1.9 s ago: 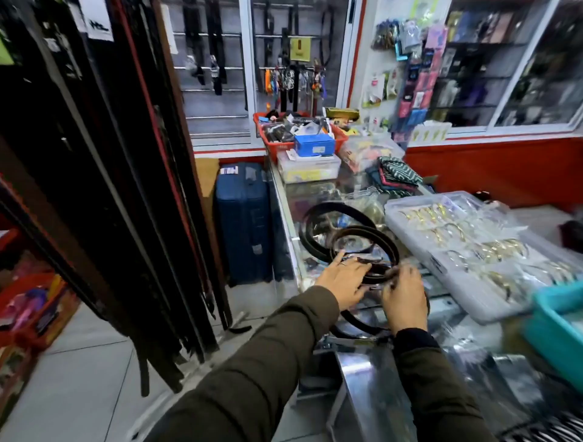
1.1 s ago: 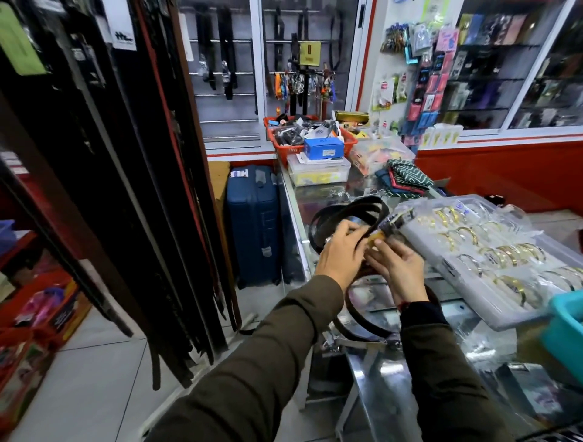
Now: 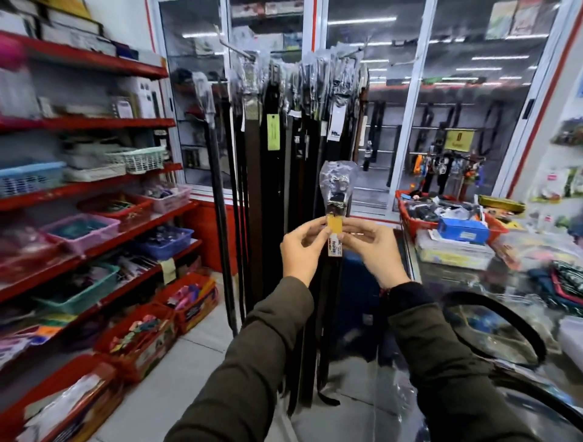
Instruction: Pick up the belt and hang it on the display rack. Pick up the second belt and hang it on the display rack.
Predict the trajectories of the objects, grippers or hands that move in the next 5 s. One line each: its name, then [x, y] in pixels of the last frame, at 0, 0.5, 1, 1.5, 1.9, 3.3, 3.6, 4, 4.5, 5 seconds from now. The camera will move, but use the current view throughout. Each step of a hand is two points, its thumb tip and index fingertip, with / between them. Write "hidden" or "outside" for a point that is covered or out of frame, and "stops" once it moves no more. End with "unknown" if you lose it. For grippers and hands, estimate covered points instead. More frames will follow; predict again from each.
dark brown belt with yellow barcode tag: [334, 235] [264, 139] [218, 73] [228, 82] [239, 100] stops
dark brown belt with yellow and white tag: [537, 394] hidden hidden hidden hidden outside outside [536, 375] [407, 270] [321, 224]
left hand: [329, 231]/[328, 219] [261, 147]/[257, 137] [220, 84]/[217, 82] [229, 93]/[228, 90] [244, 132]/[244, 112] outside outside [527, 392]/[513, 369] [399, 264]/[395, 250] [320, 211]/[315, 201]
right hand: [339, 235]/[337, 222] [273, 149]/[273, 137] [234, 90]/[235, 82] [241, 96]/[239, 87] [270, 144]/[269, 124] outside outside [540, 378]/[540, 371] [413, 251]/[408, 246] [330, 212]/[328, 208]

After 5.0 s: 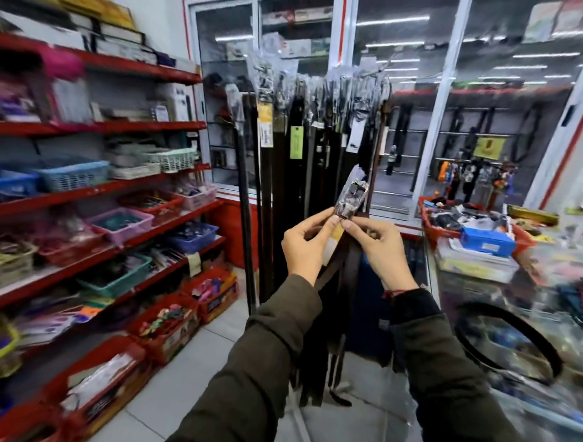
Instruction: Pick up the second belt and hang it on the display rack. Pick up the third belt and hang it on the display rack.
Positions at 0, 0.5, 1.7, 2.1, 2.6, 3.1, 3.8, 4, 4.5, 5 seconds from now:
dark brown belt with yellow and white tag: [335, 233] [310, 205] [257, 112] [262, 128] stops
black belt with orange-tagged buckle: [506, 344] [506, 344] [506, 344] [506, 344] [506, 344] [506, 344] [524, 337] [521, 325] [471, 284] [411, 252]
left hand: [336, 221]/[332, 211] [306, 188]/[304, 180] [250, 100]/[250, 103] [260, 135]/[254, 121] [340, 230]/[340, 209] [447, 326]/[449, 306] [505, 375]/[503, 373] [504, 364]/[501, 360] [445, 298]/[439, 291] [396, 259]/[391, 260]
right hand: [345, 222]/[344, 218] [314, 183]/[316, 185] [257, 107]/[262, 99] [283, 136]/[282, 119] [368, 235]/[380, 215] [492, 361]/[507, 345] [521, 389]/[521, 384] [515, 377]/[509, 370] [454, 301]/[457, 297] [406, 262]/[407, 256]

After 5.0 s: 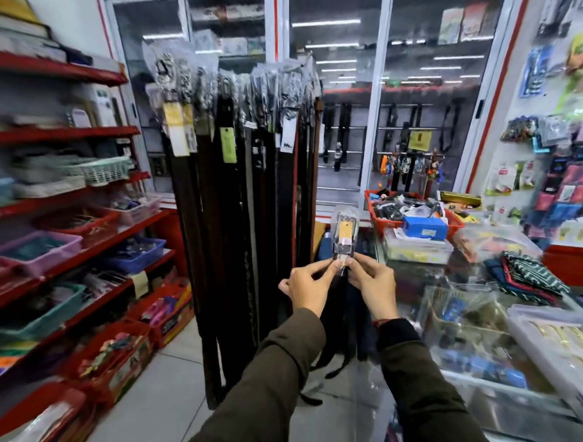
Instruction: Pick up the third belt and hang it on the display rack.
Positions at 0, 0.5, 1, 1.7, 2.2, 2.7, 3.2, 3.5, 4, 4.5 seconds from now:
black belt with orange-tagged buckle: [343, 257] [310, 180] [313, 99] [315, 112] [313, 115] [308, 117] [298, 120] stops
left hand: [340, 259]/[335, 260] [304, 187]/[302, 184] [306, 111]/[304, 109] [307, 115]/[305, 115] [306, 117]/[305, 117] [302, 120]/[301, 121] [295, 127]/[297, 80] [288, 129]/[286, 83] [201, 111]/[191, 69] [183, 122]/[174, 83]
right hand: [349, 261]/[350, 254] [317, 188]/[319, 177] [321, 110]/[326, 92] [320, 120]/[323, 104] [320, 120]/[322, 106] [317, 122]/[318, 102] [310, 123]/[313, 83] [300, 128]/[304, 90] [231, 111]/[244, 71] [192, 124]/[191, 88]

